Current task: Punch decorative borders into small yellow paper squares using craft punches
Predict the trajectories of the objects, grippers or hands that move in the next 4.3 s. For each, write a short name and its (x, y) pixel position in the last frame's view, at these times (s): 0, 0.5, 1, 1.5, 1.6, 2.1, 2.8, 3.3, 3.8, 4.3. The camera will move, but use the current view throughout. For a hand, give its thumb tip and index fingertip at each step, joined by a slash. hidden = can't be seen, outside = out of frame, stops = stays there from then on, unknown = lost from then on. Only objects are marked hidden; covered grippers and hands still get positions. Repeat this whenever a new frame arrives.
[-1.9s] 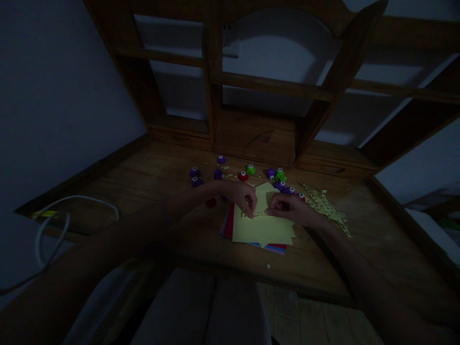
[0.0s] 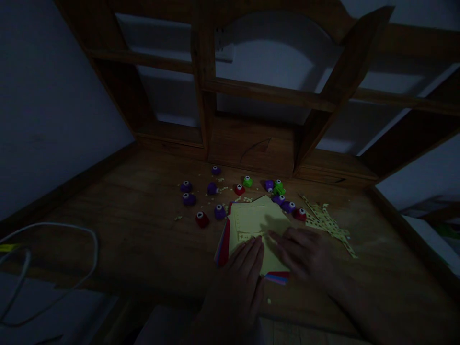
left hand: (262, 281)/(268, 248) (262, 284)/(269, 250) (264, 289)/(268, 250) (241, 292)/(248, 256) (242, 288)/(251, 256) (262, 285)/(272, 254) (235, 292)/(249, 260) (250, 281)/(258, 254) (236, 285)/(249, 258) (253, 278)/(267, 252)
right hand: (284, 247)/(271, 236) (275, 255)/(262, 248) (281, 253)/(269, 239) (282, 251)/(272, 240) (281, 251)/(272, 241) (281, 251)/(271, 238) (280, 233)/(278, 234) (258, 239)/(268, 241) (272, 236)/(282, 242) (274, 234)/(282, 241)

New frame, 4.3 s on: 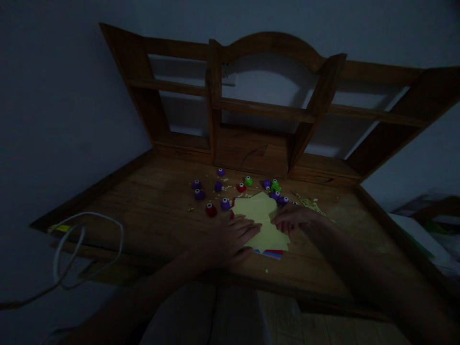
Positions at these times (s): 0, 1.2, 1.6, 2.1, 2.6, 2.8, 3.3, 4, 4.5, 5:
small yellow paper square with punched border: (255, 211) (247, 215) stops
punched yellow paper strip: hidden (236, 225) (236, 226) (236, 226) (235, 215) stops
left hand: (253, 251)/(264, 231) (238, 224)/(239, 215) (237, 222)/(241, 214) (238, 219)/(244, 211) (234, 225)/(241, 211) stops
right hand: (271, 222)/(278, 229) (248, 231)/(248, 224) (243, 236)/(243, 233) (241, 236)/(241, 223) (233, 233)/(233, 230) (233, 231)/(231, 231) (232, 231)/(232, 232) (236, 230)/(235, 227) (235, 231)/(233, 232) (236, 232)/(236, 232)

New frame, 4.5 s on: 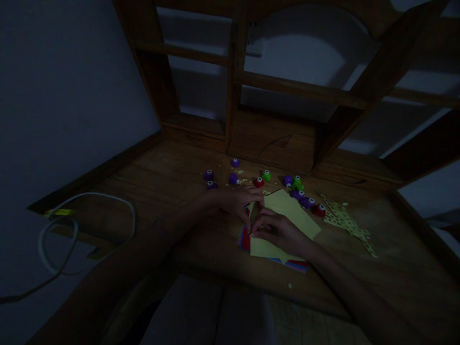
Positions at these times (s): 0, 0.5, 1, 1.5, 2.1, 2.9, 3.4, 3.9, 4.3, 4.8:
punched yellow paper strip: (254, 217) (254, 217) (253, 220) (253, 220) (255, 221) (257, 227) (264, 238) stops
left hand: (253, 228)/(260, 211) (253, 228)/(260, 211) (252, 228)/(260, 212) (255, 230)/(259, 213) (255, 229)/(259, 214) (255, 229)/(260, 214) (256, 233)/(260, 214) (260, 236)/(261, 214) stops
right hand: (255, 235)/(252, 235) (256, 237)/(255, 236) (260, 237)/(258, 238) (261, 239)/(258, 240) (263, 242)/(259, 238) (266, 241)/(261, 238) (272, 246)/(266, 244) (271, 242)/(265, 234) (268, 240)/(266, 239) (272, 244)/(267, 233)

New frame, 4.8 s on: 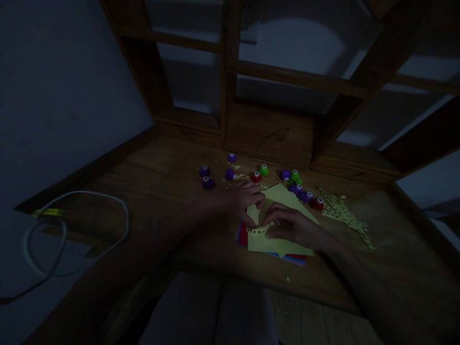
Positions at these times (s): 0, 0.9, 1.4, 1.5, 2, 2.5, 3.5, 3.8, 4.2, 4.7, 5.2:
punched yellow paper strip: (260, 231) (263, 231) (259, 233) (259, 233) (261, 237) (269, 231) (267, 234) (271, 235) (267, 232) (270, 233) (270, 236)
left hand: (257, 228)/(257, 209) (257, 230)/(258, 210) (257, 230)/(258, 209) (257, 229)/(258, 209) (257, 233)/(258, 210) (259, 232)/(259, 210) (264, 232)/(260, 208) (265, 232)/(260, 208) (265, 231)/(259, 208) (266, 234)/(260, 208) (266, 235)/(260, 209)
right hand: (270, 239)/(264, 228) (271, 236)/(264, 226) (270, 236)/(267, 234) (270, 235)/(267, 234) (274, 240)/(271, 238) (279, 239)/(271, 229) (280, 239)/(276, 234) (281, 239)/(278, 238) (282, 237)/(279, 234) (282, 237)/(278, 235) (286, 243)/(282, 240)

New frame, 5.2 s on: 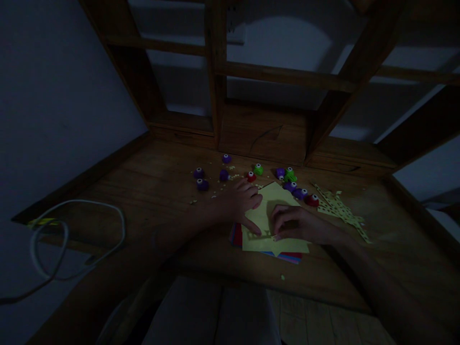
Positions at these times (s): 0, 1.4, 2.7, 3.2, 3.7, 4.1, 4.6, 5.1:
small yellow paper square with punched border: (262, 214) (263, 215) (264, 216) (269, 214) (270, 207) (268, 206) (272, 204) (280, 187)
punched yellow paper strip: (263, 235) (266, 233) (271, 252) (328, 164) (340, 194) hidden hidden hidden
left hand: (260, 235)/(254, 208) (260, 235)/(254, 208) (260, 236)/(253, 208) (270, 238)/(280, 218) (277, 219)/(276, 193) (268, 219)/(255, 197) (269, 194)/(262, 197) (259, 178)/(268, 171)
right hand: (279, 242)/(276, 239) (283, 237)/(279, 236) (294, 240)/(290, 239) (341, 176)/(339, 178) (348, 190)/(359, 200) (339, 171)/(339, 182) (288, 192)/(284, 183) (295, 188)/(301, 200)

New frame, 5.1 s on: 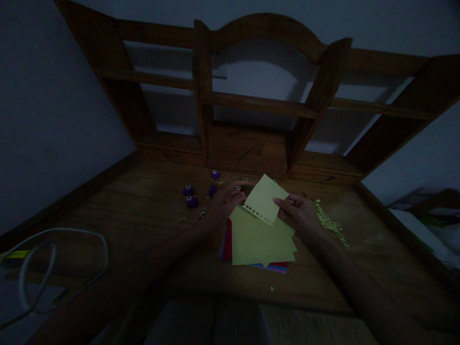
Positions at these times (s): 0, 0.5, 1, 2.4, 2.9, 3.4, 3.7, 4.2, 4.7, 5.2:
small yellow paper square with punched border: (264, 199) (263, 199) (260, 196) (267, 190) (267, 188) (273, 180) (262, 205) (264, 214) (265, 217) (265, 217)
left hand: (245, 193)/(252, 186) (253, 205)/(255, 205) (248, 199)/(250, 195) (258, 272)/(253, 265) (254, 274)/(247, 274) (266, 271)/(258, 263) (261, 232)/(254, 217) (254, 225)/(252, 225) (262, 233)/(257, 233) (261, 234)/(257, 234)
right hand: (277, 200)/(283, 211) (283, 197)/(287, 183) (276, 205)/(283, 182) (278, 191)/(269, 185) (281, 192)/(269, 183) (282, 187)/(275, 178) (280, 214)/(269, 205) (272, 233)/(268, 215) (271, 233)/(270, 233) (270, 235)/(271, 235)

